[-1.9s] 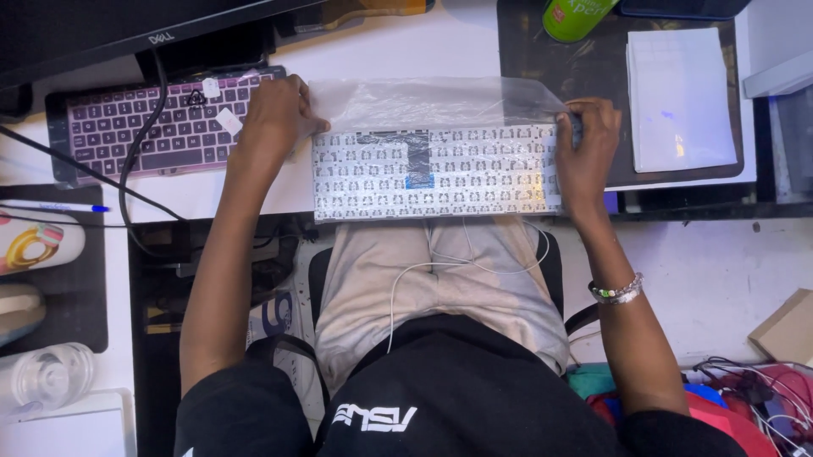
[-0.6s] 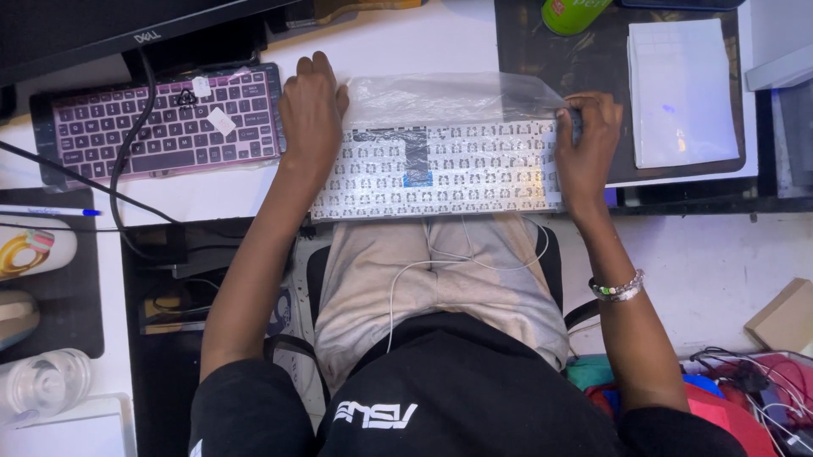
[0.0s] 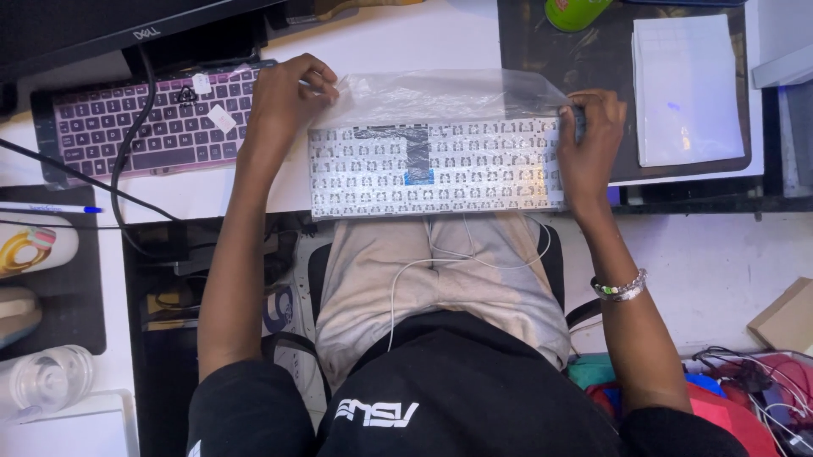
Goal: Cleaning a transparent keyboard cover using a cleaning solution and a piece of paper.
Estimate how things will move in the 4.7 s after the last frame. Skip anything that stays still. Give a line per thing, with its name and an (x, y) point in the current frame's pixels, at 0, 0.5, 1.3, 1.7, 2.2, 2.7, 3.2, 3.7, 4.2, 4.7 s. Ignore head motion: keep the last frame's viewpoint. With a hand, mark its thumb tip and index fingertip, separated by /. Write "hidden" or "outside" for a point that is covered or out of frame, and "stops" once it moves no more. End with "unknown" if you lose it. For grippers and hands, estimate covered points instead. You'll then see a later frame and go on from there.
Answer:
silver keyboard in clear plastic sleeve: (436, 168) (436, 168) (437, 170) (438, 169) (438, 172) (439, 174) (441, 179) (445, 174) (452, 147) (454, 146)
left hand: (331, 101)/(333, 84) (326, 116)/(336, 103) (336, 127)/(344, 128) (334, 130)/(327, 97) (328, 145)/(336, 120) (329, 150)/(339, 148) (347, 188)/(350, 162) (383, 236)/(357, 158) (388, 213)/(367, 132) (387, 211)/(369, 150)
right hand: (568, 108)/(567, 107) (568, 105)/(567, 106) (567, 109)/(565, 103) (569, 111)/(569, 99) (571, 117)/(571, 105) (571, 127)/(565, 120) (569, 124)/(564, 122) (560, 120)/(559, 117) (576, 120)/(557, 99) (574, 119)/(557, 115)

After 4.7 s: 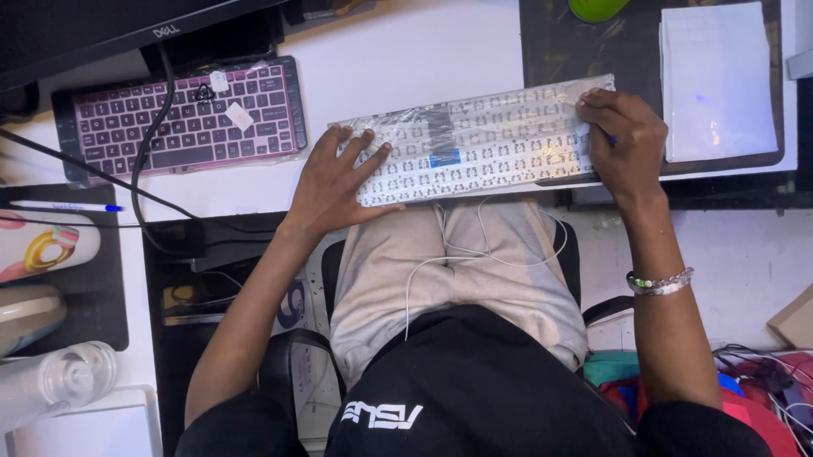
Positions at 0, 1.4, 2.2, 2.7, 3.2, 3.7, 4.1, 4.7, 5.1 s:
left hand: (404, 208)/(387, 147) (380, 163)/(377, 153) (375, 153)/(369, 148) (374, 146)/(367, 143) (373, 148)/(367, 142) (355, 149)/(372, 147) (362, 159)/(375, 159) (408, 227)/(388, 158) (397, 207)/(381, 142)
right hand: (597, 113)/(579, 109) (590, 122)/(576, 123) (578, 125)/(573, 122) (588, 123)/(575, 120) (595, 126)/(575, 120) (579, 122)/(584, 113) (597, 139)/(576, 121) (580, 198)/(575, 121) (581, 195)/(573, 124)

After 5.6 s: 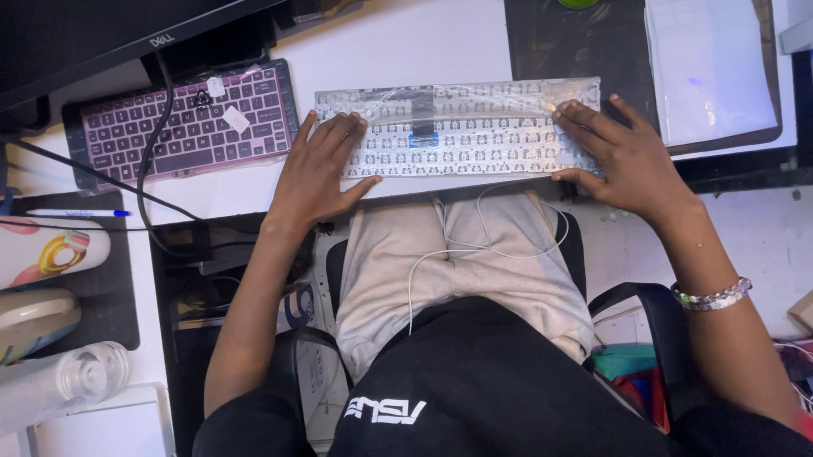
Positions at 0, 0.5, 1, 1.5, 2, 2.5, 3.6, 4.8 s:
left hand: (380, 179)/(364, 123) (414, 116)/(428, 102) (539, 121)/(576, 97) (530, 188)/(568, 115) stops
right hand: (559, 176)/(557, 114) (557, 175)/(558, 117) (555, 175)/(558, 118) (558, 185)/(564, 134) (642, 41)/(659, 7) (649, 36)/(659, 18) (656, 40)/(658, 22) (650, 35)/(662, 28)

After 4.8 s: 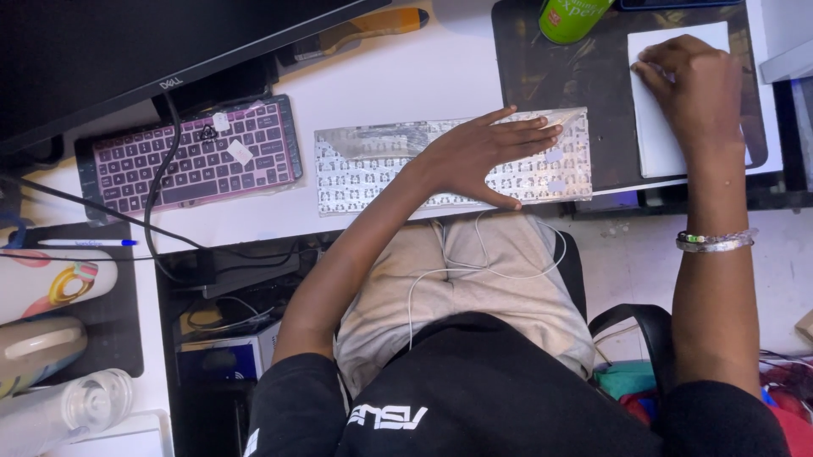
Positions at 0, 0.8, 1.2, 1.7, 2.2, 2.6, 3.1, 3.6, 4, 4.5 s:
small white sticker: hidden (664, 48) (578, 108) (566, 138) (562, 147) (558, 147) hidden hidden hidden hidden
left hand: (523, 211)/(557, 139) (523, 210)/(558, 143) (522, 210)/(555, 142) (525, 212)/(547, 149) (524, 211)/(544, 151) (524, 211)/(544, 150) (524, 213)/(543, 152) (525, 212)/(541, 155) stops
right hand: (634, 66)/(645, 60) (685, 41)/(682, 46) (590, 100)/(591, 104) (573, 132)/(572, 133) (572, 145)/(567, 147) (572, 146)/(563, 150) (560, 169)/(556, 166) (544, 186)/(544, 149) (535, 181)/(545, 135) (531, 187)/(539, 138)

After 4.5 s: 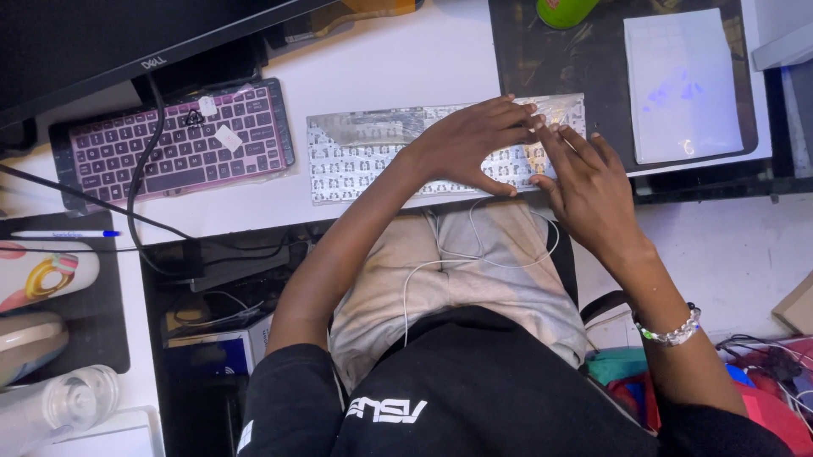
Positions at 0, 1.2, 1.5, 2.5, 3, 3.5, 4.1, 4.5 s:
left hand: (518, 200)/(532, 144) (500, 178)/(499, 96) (455, 149)/(469, 114) (440, 140)/(455, 122) (434, 140)/(444, 125) (435, 137)/(445, 122) (436, 144)/(445, 128) (435, 143)/(446, 129)
right hand: (526, 175)/(534, 125) (512, 165)/(528, 107) (512, 161)/(519, 112) (513, 159)/(517, 111) (451, 211)/(448, 166) (432, 205)/(446, 143) (442, 196)/(444, 161) (446, 191)/(449, 155)

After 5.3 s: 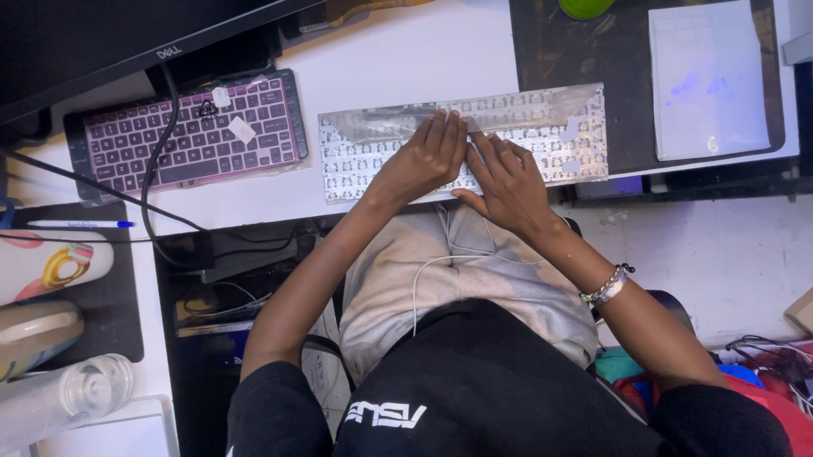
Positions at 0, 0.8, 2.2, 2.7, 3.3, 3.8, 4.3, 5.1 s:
left hand: (454, 139)/(463, 122) (446, 141)/(465, 123) (459, 172)/(462, 134) (466, 204)/(461, 135) stops
right hand: (452, 189)/(464, 144) (453, 189)/(464, 147) (452, 190)/(460, 147) (448, 202)/(456, 141) (609, 70)/(605, 70) (668, 57)/(678, 27) (668, 46)/(681, 29) (670, 44)/(676, 30)

